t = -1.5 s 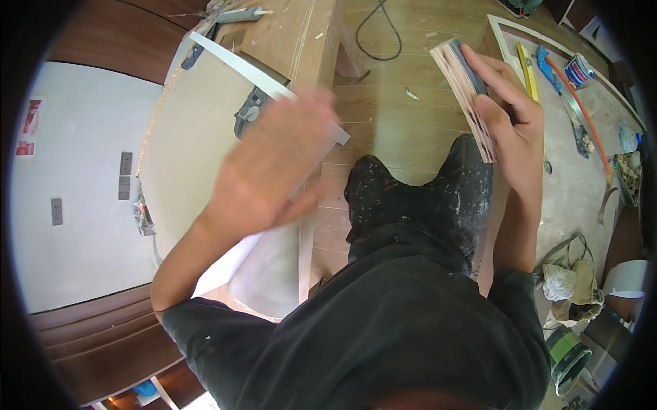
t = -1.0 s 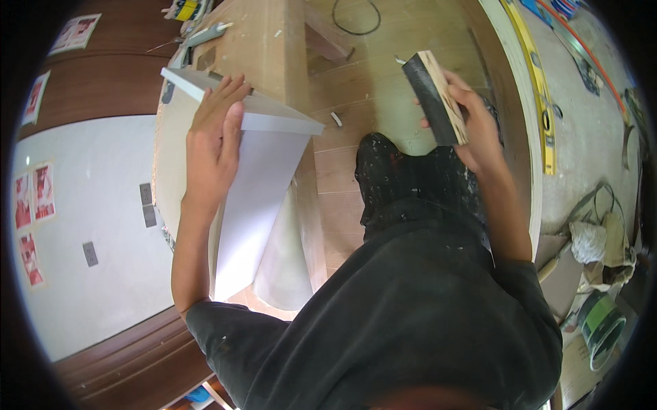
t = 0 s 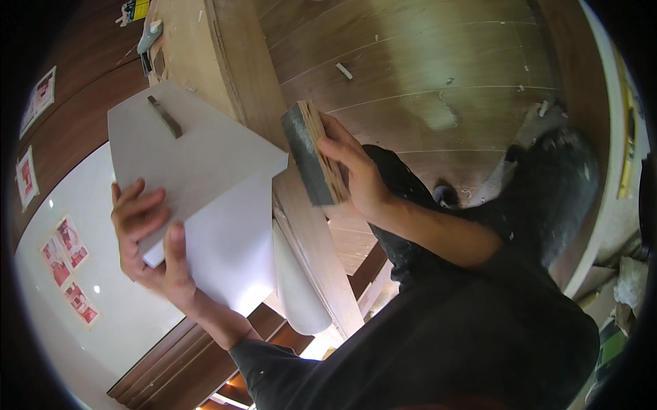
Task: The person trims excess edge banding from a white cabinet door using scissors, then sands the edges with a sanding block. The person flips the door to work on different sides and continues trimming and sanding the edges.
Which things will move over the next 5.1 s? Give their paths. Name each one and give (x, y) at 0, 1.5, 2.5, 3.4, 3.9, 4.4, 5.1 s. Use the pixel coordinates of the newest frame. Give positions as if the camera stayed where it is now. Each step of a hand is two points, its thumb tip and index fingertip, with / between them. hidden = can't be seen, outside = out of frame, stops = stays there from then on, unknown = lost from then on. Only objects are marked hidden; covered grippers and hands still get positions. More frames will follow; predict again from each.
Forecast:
white drawer with front panel: (205, 195) (203, 201) (202, 198) (200, 199) (212, 215) (214, 296) (214, 259)
wooden sanding block: (314, 154) (304, 175) (285, 142) (301, 167) (334, 134) (346, 134) (317, 116)
left hand: (182, 219)/(162, 217) (147, 247)/(141, 222) (144, 242)/(138, 218) (142, 247)/(139, 221) (154, 221)/(156, 204) (175, 253)/(161, 215) (157, 209)/(154, 179)
right hand: (327, 137)/(303, 114) (324, 159)/(298, 132) (300, 136)/(285, 108) (325, 155)/(306, 124) (358, 120)/(325, 113) (336, 144)/(303, 145) (317, 114)/(291, 120)

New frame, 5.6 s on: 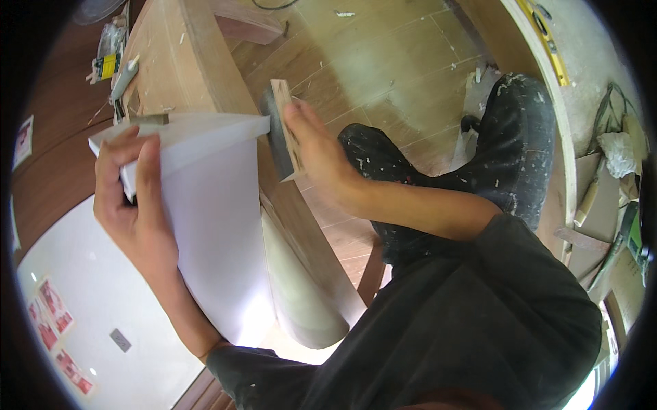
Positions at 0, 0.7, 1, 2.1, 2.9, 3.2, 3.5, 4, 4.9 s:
white drawer with front panel: (205, 205) (190, 167) (186, 173) (191, 236) (214, 197) (204, 212) (170, 83) (105, 66) (113, 125)
wooden sanding block: (282, 130) (300, 153) (247, 146) (540, 7) (564, 89) stops
metal file with wooden handle: (593, 187) (593, 187) (593, 187) (593, 187) (593, 187) (592, 174) (617, 142) hidden outside
left hand: (148, 147)/(149, 145) (128, 215)/(132, 196) (123, 230)/(122, 212) (150, 136)/(150, 143) (132, 167)/(150, 147) (133, 141)/(142, 136) (181, 48)/(127, 7) (191, 24)/outside (211, 15)/(161, 27)
right hand: (291, 100)/(275, 104) (311, 109)/(295, 93) (273, 110)/(258, 105) unknown

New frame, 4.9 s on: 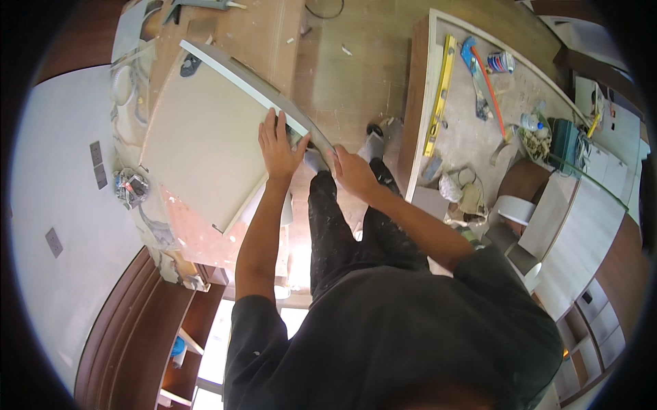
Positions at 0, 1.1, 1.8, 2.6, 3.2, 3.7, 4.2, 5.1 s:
white drawer with front panel: (221, 138) (209, 134) (224, 117) (229, 117) (242, 110) (253, 105) (253, 99) (226, 120)
metal file with wooden handle: (320, 139) (337, 114) (322, 113) (329, 123) (429, 121) (440, 144) (436, 149) (436, 149)
crumpled white rag: (450, 188) (450, 188) (450, 188) (450, 188) (450, 188) (450, 188) (450, 192) (308, 152)
left hand: (308, 133)/(281, 110) (277, 128)/(252, 110) (311, 138)/(279, 117) (307, 138)/(279, 119) (298, 133)/(270, 114) (288, 136)/(258, 114) (280, 150)/(256, 119) (236, 80)/(213, 83)
right hand: (334, 154)/(337, 150) (328, 111)/(329, 121) (326, 138)/(331, 145) (325, 120)/(314, 126) (411, 130)/(411, 134) (426, 162)/(432, 159) (445, 191)/(453, 192) (309, 137)/(308, 135)

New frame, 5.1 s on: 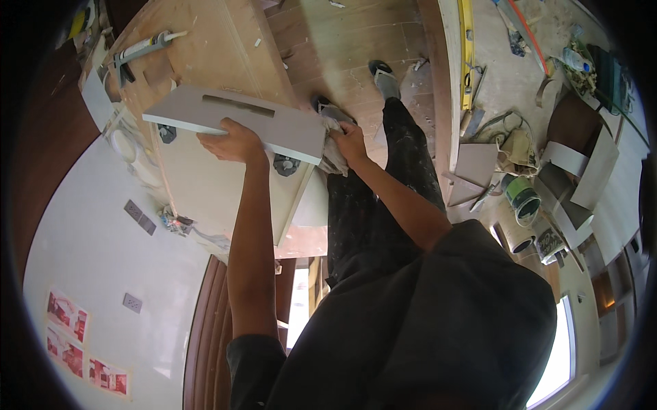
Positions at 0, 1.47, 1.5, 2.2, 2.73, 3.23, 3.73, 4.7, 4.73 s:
white drawer with front panel: (234, 164) (236, 170) (235, 171) (214, 178) (207, 185) (238, 172) (257, 150) (292, 168) (292, 168)
crumpled white rag: (334, 149) (355, 176) (366, 166) hidden hidden hidden hidden hidden hidden
white edge banding strip: hidden hidden hidden (171, 98) (171, 98) (148, 93) (147, 91) (272, 40) (277, 40)
left hand: (222, 121)/(202, 131) (228, 120)/(201, 133) (228, 121)/(201, 134) (243, 113)/(213, 125) (247, 125)/(224, 136) (344, 199)/(358, 180) unknown
right hand: (329, 134)/(328, 130) (347, 154)/(341, 149) (365, 142)/(360, 137) (429, 32)/(430, 26) (194, 57)/(199, 50) (174, 78)/(179, 77) (175, 82)/(184, 79) (311, 52)/(313, 65) (316, 54)/(318, 66)

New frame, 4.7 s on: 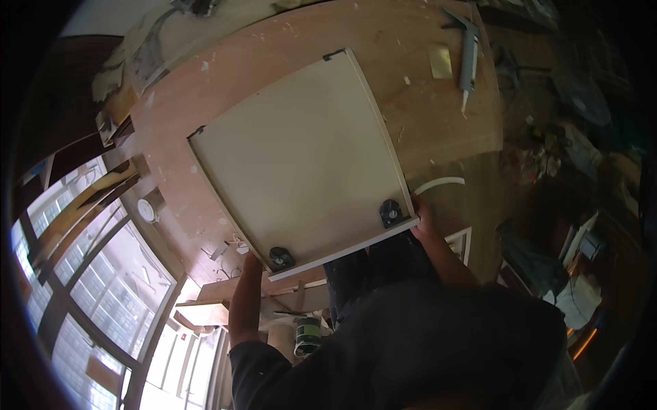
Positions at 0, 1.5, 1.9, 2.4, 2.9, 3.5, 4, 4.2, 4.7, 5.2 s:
white drawer with front panel: (300, 166) (337, 190) (337, 190) (337, 190) (337, 190) (337, 190) (337, 190) (293, 167) (288, 159) (352, 184)
white edge banding strip: (438, 182) (461, 220) (442, 245) (391, 267) (377, 251) (390, 207) (383, 181) (388, 186) (385, 183) (384, 179)
right hand: (414, 194)/(404, 193) (473, 223)/(464, 219) (458, 240)/(450, 238) (409, 222)/(400, 197) (370, 199)/(371, 178) (397, 195)/(388, 193) (394, 179)/(389, 178) (397, 181)/(392, 180) (395, 178)/(392, 177) (394, 175)/(389, 174)

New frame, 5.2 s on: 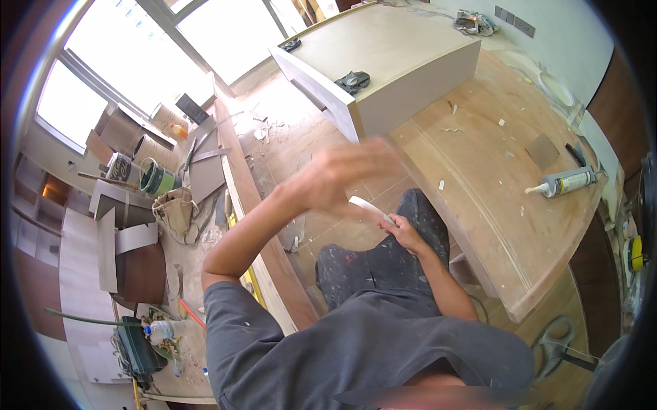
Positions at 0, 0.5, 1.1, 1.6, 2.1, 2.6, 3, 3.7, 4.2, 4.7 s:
white edge banding strip: (372, 209) (362, 211) (367, 188) (352, 147) (349, 129) (339, 128) stops
left hand: (373, 201)/(381, 139) (391, 169)/(359, 149) (332, 162)/(345, 162) (343, 136)/(337, 128) (340, 111)/(336, 100) (331, 110)/(329, 106) (328, 110)/(325, 104) (331, 108)/(327, 104) (335, 107)/(331, 105) (335, 105)/(328, 101)
right hand: (381, 222)/(378, 224) (378, 223)/(379, 225) (384, 213)/(379, 208) (369, 168)/(369, 165) (366, 158)/(367, 155) (352, 155)/(351, 151) stops

